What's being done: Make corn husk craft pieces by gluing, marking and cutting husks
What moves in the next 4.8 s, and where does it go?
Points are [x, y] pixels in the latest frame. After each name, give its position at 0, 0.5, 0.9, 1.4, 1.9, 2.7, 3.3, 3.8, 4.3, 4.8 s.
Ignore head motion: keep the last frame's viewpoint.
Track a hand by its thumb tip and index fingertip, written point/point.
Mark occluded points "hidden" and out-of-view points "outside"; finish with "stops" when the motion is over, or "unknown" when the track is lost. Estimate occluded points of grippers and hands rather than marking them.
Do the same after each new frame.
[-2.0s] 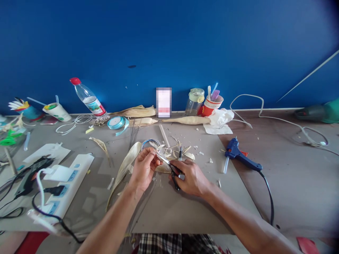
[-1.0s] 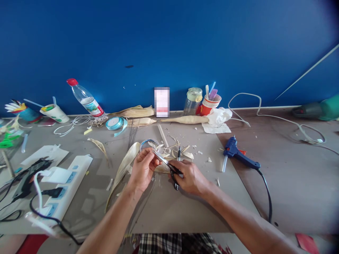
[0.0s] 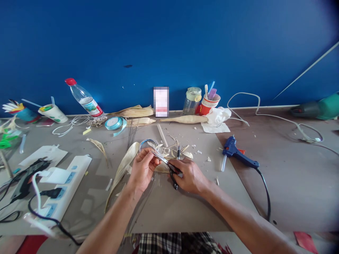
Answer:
black-handled scissors: [168, 163] [168, 162] [169, 163] [168, 163] [171, 161] [182, 152] [176, 157] [179, 153] [177, 156] [171, 163]
small cut corn husk piece: [156, 155] [156, 155] [157, 155] [157, 155] [159, 155] [164, 155] [169, 157] [168, 161] [170, 161] [164, 159]
left hand: [155, 151]/[154, 153] [155, 151]/[154, 153] [155, 151]/[153, 154] [155, 152]/[154, 153] [154, 150]/[152, 153] [162, 158]/[163, 160] [166, 156]/[163, 161] [166, 157]/[164, 159] [172, 161]/[170, 163] [163, 155]/[160, 160]
right hand: [174, 173]/[168, 168] [175, 171]/[168, 167] [173, 173]/[168, 166] [175, 172]/[168, 168] [173, 170]/[168, 163] [175, 164]/[176, 152] [169, 169]/[173, 155] [170, 166]/[176, 154] [171, 166]/[178, 154] [171, 175]/[169, 165]

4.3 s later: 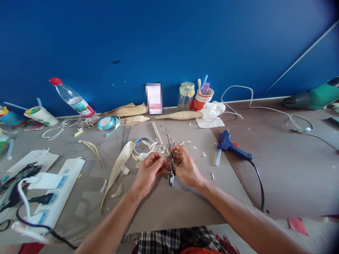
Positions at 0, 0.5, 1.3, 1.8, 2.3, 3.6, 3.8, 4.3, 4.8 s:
black-handled scissors: [171, 153] [166, 161] [162, 162] [162, 162] [162, 161] [165, 161] [163, 161] stops
small cut corn husk piece: [164, 159] [158, 157] [154, 156] stops
left hand: [165, 159]/[164, 161] [156, 153]/[154, 159] [154, 153]/[153, 156] [154, 152]/[153, 156] [154, 153]/[151, 157] [152, 152]/[150, 157] [153, 153]/[152, 158] stops
right hand: [166, 164]/[172, 152] [166, 173]/[164, 163] [169, 174]/[163, 166] stops

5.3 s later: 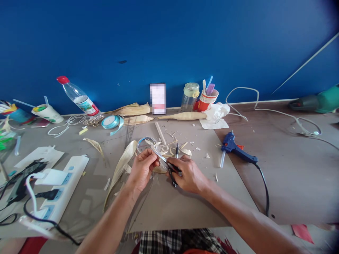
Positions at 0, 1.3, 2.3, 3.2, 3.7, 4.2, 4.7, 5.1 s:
black-handled scissors: [166, 162] [169, 162] [188, 143] [190, 141] [189, 143] [188, 141] [191, 139] [191, 139]
small cut corn husk piece: [157, 155] [160, 155] [143, 142] [141, 143] hidden hidden hidden hidden
wide split corn husk: [160, 169] [160, 169] [160, 169] [160, 169] [160, 169] [160, 169] [159, 187] [157, 184]
left hand: [158, 154]/[155, 158] [157, 153]/[155, 158] [144, 147]/[140, 144] [142, 146]/[145, 145] [145, 145]/[145, 135] [151, 148]/[154, 149] [153, 153]/[155, 152] [154, 150]/[156, 150]
right hand: [171, 171]/[166, 166] [170, 169]/[167, 166] [191, 148]/[190, 139] [193, 147]/[192, 137] [192, 149]/[191, 139] [191, 149]/[191, 140] [178, 152]/[172, 155] [167, 168]/[165, 160]

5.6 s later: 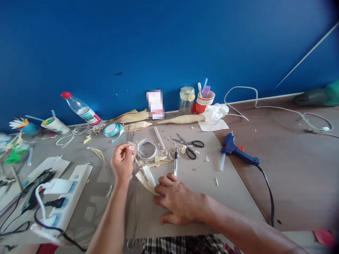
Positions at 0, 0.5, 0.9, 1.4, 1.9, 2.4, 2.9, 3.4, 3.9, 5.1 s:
wide split corn husk: [149, 181] [160, 158] [171, 145] [159, 154] [160, 160] [162, 167] [165, 161] [163, 156] [160, 158] [148, 153]
left hand: [131, 146]/[129, 146] [132, 148]/[132, 147] [144, 151]/[144, 149] [161, 161]/[163, 158] [163, 162]/[162, 164] [168, 171]/[168, 174] [158, 163]/[160, 160] [131, 160]/[149, 151] [165, 166]/[171, 156] [153, 157]/[156, 156]
right hand: [160, 226]/[159, 203] [166, 178]/[164, 175] [175, 164]/[171, 161] [164, 177]/[161, 172] [172, 161]/[170, 156] [173, 162]/[170, 153] [176, 158]/[174, 155] [178, 156]/[175, 153] [176, 160]/[173, 155] [190, 149]/[186, 149]

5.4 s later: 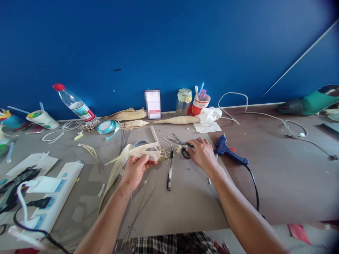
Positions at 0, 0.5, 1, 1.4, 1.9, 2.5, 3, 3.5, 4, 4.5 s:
black-handled scissors: [184, 145] [184, 144] [181, 141] [184, 149] [186, 148] [175, 157] [174, 157] [174, 163] [173, 167] [173, 167]
left hand: [149, 155]/[152, 156] [150, 155]/[153, 156] [150, 155]/[152, 155] [150, 155]/[153, 152] [149, 155]/[152, 153] [146, 154]/[148, 152] [144, 152]/[148, 152] [143, 152]/[144, 157] stops
right hand: [189, 149]/[187, 144] [189, 152]/[188, 146] [183, 149]/[185, 145] [189, 161]/[175, 149] [183, 155]/[175, 144] [175, 164]/[168, 156] [177, 166]/[171, 156] [177, 171]/[170, 162] [176, 175]/[170, 166] [176, 176]/[170, 168]

